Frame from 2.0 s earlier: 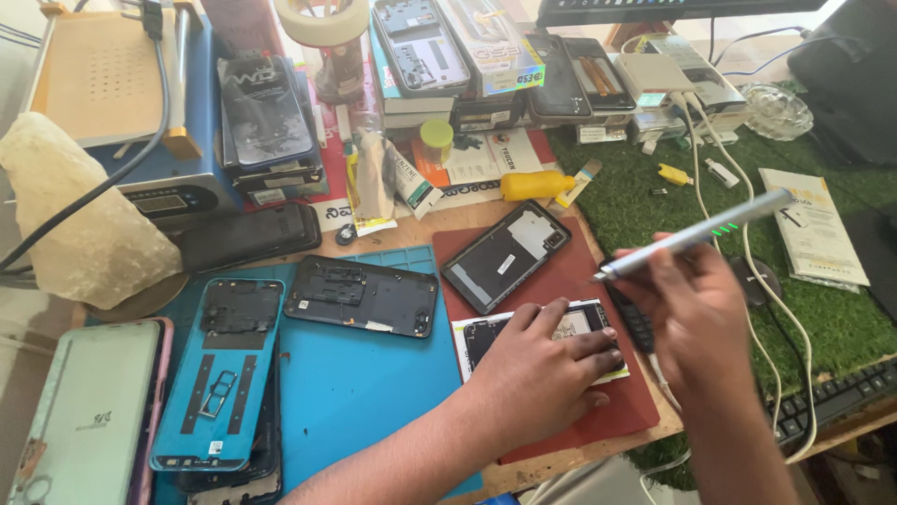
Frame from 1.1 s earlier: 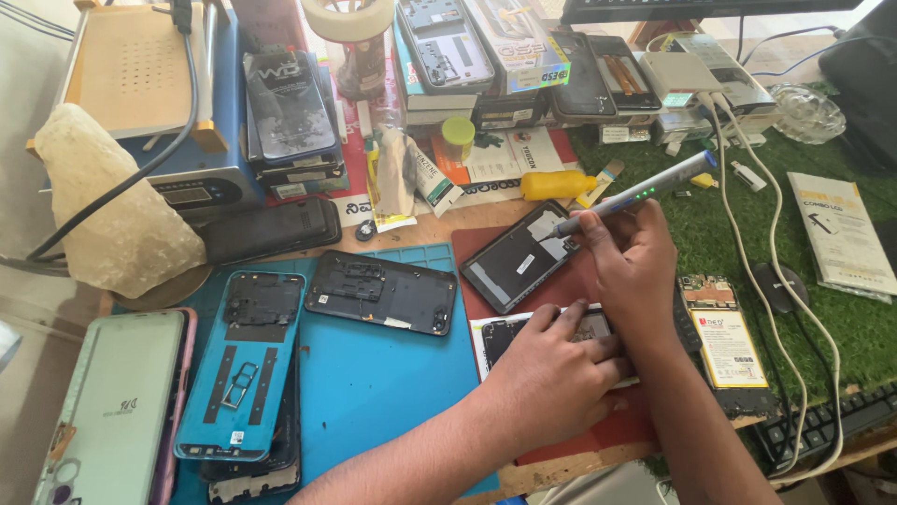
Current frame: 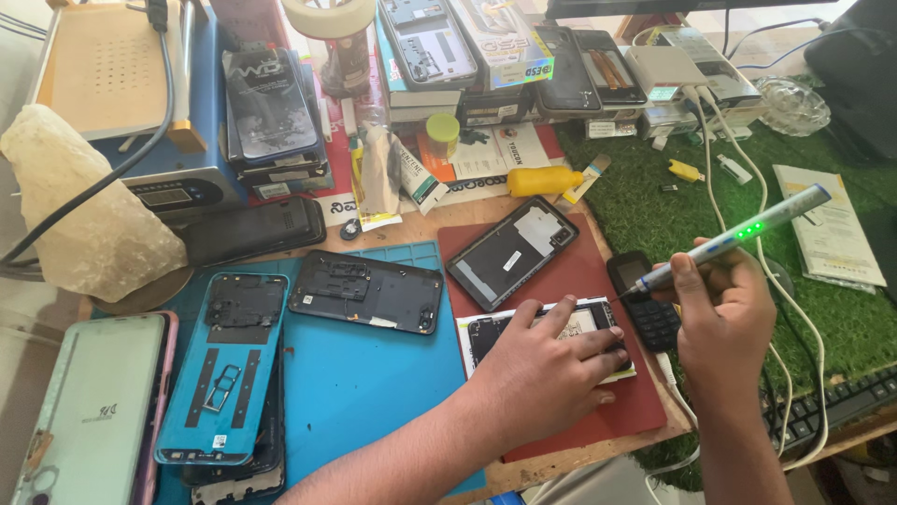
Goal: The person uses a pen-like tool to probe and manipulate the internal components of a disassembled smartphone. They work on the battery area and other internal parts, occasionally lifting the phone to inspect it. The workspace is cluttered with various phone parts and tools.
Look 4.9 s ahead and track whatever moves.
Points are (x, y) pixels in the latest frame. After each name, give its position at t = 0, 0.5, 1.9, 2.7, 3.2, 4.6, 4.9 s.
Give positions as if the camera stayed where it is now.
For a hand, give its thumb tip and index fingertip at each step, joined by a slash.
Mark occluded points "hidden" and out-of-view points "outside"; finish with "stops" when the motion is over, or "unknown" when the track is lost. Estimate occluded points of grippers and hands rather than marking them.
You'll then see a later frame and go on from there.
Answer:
silver-blue electric screwdriver pen: (732, 238) (732, 240) (733, 244) (731, 243) (671, 250) (729, 245) (719, 224)
right hand: (681, 260)/(694, 245) (681, 262)/(695, 246) (680, 265)/(697, 248) (675, 268)/(694, 249) (629, 280)/(650, 267) (677, 269)/(682, 252) (678, 243)/(681, 228)

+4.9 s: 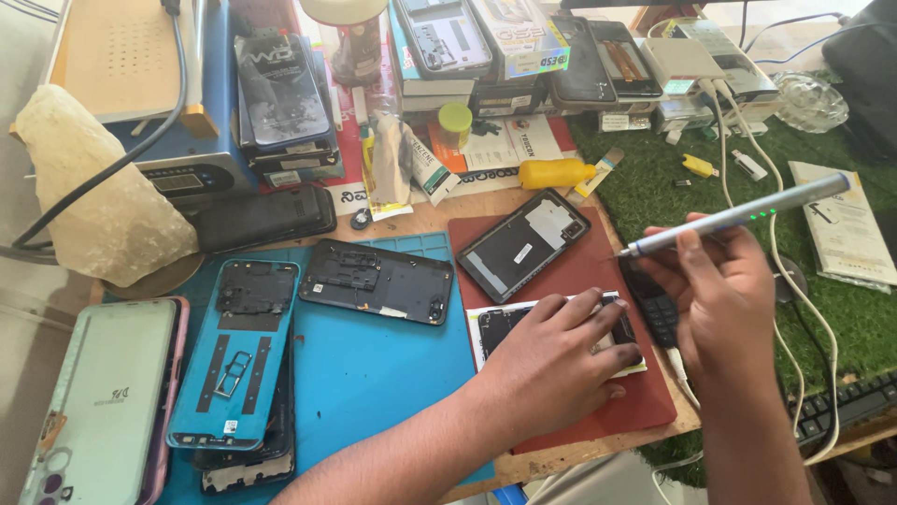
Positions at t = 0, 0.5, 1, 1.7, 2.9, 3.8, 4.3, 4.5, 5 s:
silver-blue electric screwdriver pen: (736, 216) (656, 158) (642, 154) (774, 274) (761, 335) (758, 338) (775, 341) (770, 335) (761, 325)
left hand: (613, 393)/(630, 354) (615, 396)/(626, 356) (617, 390)/(624, 342) (612, 372)/(588, 332) (611, 374)/(587, 331) (611, 380)/(604, 297) (615, 379)/(606, 299) (616, 383)/(606, 291) (611, 384)/(594, 261)
right hand: (692, 235)/(695, 220) (606, 184)/(619, 167) (593, 178)/(606, 166) (733, 277)/(748, 261) (701, 325)/(718, 309) (701, 329)/(717, 313) (721, 330)/(737, 317) (716, 325)/(732, 312) (700, 318)/(720, 307)

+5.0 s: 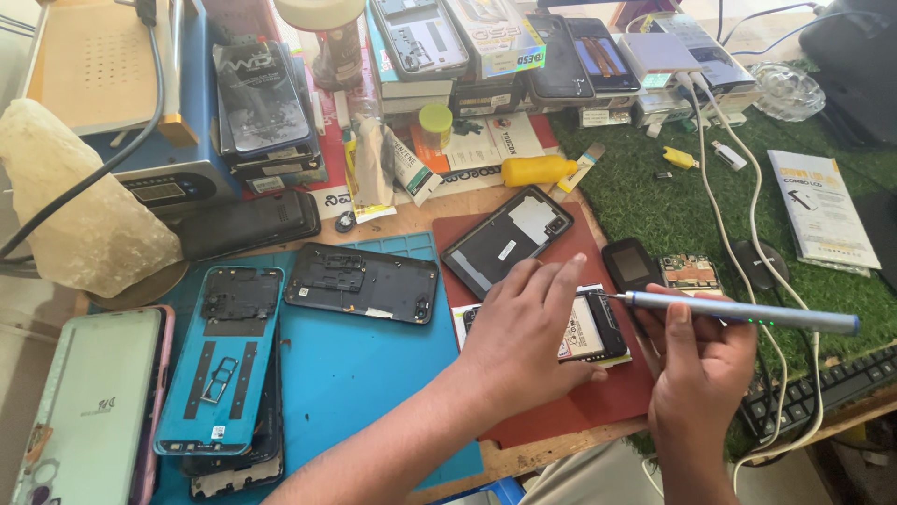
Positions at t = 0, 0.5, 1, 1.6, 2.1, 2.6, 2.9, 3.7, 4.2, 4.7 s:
silver-blue electric screwdriver pen: (737, 311) (700, 316) (648, 307) (643, 308) (654, 308) (651, 288) (645, 288) (643, 292) (621, 297) (573, 261)
left hand: (594, 375)/(574, 254) (517, 342)/(493, 284) (519, 382)/(490, 299) (517, 381)/(497, 297) (519, 380)/(498, 312) (520, 382)/(494, 301) (519, 382)/(492, 299) stops
right hand: (679, 307)/(698, 295) (647, 325)/(657, 304) (595, 315)/(608, 296) (589, 315)/(601, 294) (604, 314)/(616, 295) (598, 298)/(615, 283) (587, 299)/(605, 283) (582, 303)/(602, 287) (555, 309)/(580, 289) (527, 296)/(549, 277)

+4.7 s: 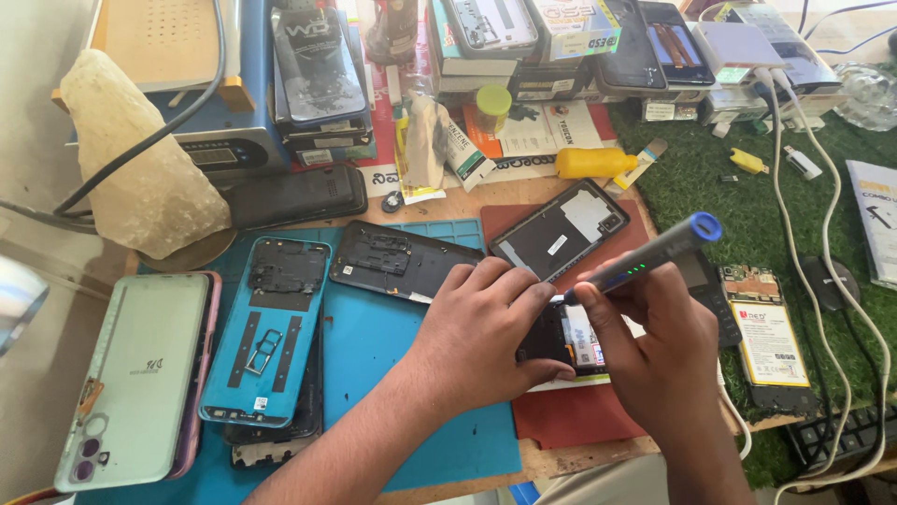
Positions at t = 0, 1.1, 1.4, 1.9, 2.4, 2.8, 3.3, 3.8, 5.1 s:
silver-blue electric screwdriver pen: (642, 261) (624, 258) (633, 269) (767, 282) (784, 315) (821, 325) (836, 328) (821, 330) (835, 319)
black phone back cover with grey patch: (559, 233) (559, 233) (559, 233) (559, 233) (559, 233) (559, 233) (567, 235) (585, 235) (589, 198)
left hand: (566, 382)/(542, 288) (562, 381)/(542, 287) (564, 382)/(542, 290) (565, 396)/(549, 310) (576, 388)/(555, 310) (542, 253)/(542, 241) (577, 266)/(534, 222) (578, 247)/(588, 205) (558, 221)/(571, 192)
right hand: (587, 292)/(613, 275) (577, 289)/(601, 278) (581, 299)/(589, 270) (751, 299)/(728, 271) (727, 335)/(719, 303) (727, 342)/(719, 316) stops

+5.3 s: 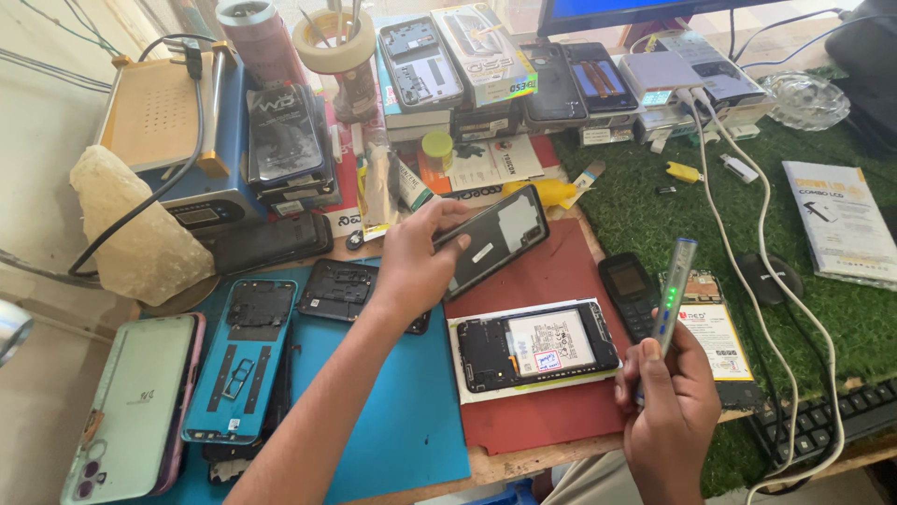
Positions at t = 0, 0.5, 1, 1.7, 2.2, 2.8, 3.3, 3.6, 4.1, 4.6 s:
silver-blue electric screwdriver pen: (666, 316) (665, 309) (578, 287) (503, 265) stops
opened smartphone body with battery: (537, 346) (537, 346) (537, 346) (537, 346) (542, 346) (552, 342) (545, 358) (549, 361) (548, 366) (551, 370)
black phone back cover with grey patch: (489, 243) (481, 218) (405, 233) (429, 260) (417, 254) (410, 252) (405, 251) (404, 250) (404, 249) (365, 230)
left hand: (466, 238)/(464, 209) (449, 222)/(443, 218) (395, 266)/(393, 226) (358, 224)/(447, 225) (345, 222)/(433, 219) (338, 222)/(430, 221) (341, 221)/(425, 216) (342, 221)/(421, 211) (341, 222)/(422, 213) (295, 208)/(376, 189)
right hand: (650, 348)/(652, 319) (652, 349)/(658, 318) (610, 323)/(628, 307) (532, 381)/(523, 300) (535, 386)/(518, 295) (530, 385)/(536, 289) (544, 380)/(556, 338) (555, 385)/(555, 353) (548, 384)/(553, 367) (550, 384)/(555, 367)

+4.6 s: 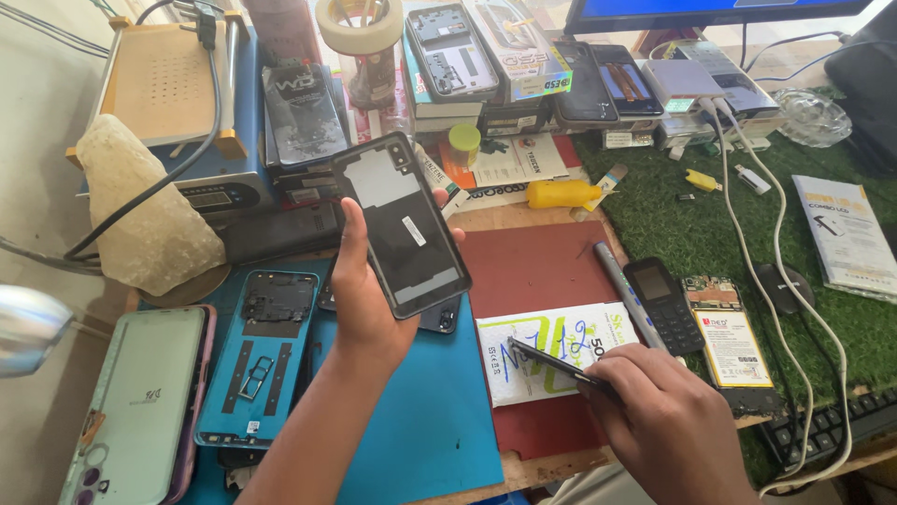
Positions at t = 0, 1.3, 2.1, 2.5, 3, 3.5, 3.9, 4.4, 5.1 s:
opened smartphone body with battery: (582, 377) (593, 395) (640, 382) (589, 280) (540, 297) (525, 297) (523, 301) (538, 330) (582, 402)
black phone back cover with grey patch: (402, 226) (416, 239) (446, 251) (495, 269) (499, 242) (516, 289) (531, 331) (552, 388) hidden
left hand: (340, 200)/(419, 184) (360, 208)/(427, 192) (402, 223)/(461, 214) (450, 245)/(523, 257) (471, 257)/(538, 266) (472, 259)/(532, 258) (474, 262)/(541, 264) (530, 307)/(541, 281) (587, 408)/(584, 352)
right hand: (590, 393)/(597, 376) (607, 379)/(577, 349) (666, 374)/(599, 335) (602, 311)/(598, 269) (550, 318)/(553, 273) (543, 318)/(549, 283) (537, 321)/(563, 299) (624, 322)/(617, 299) (681, 367)/(640, 352)

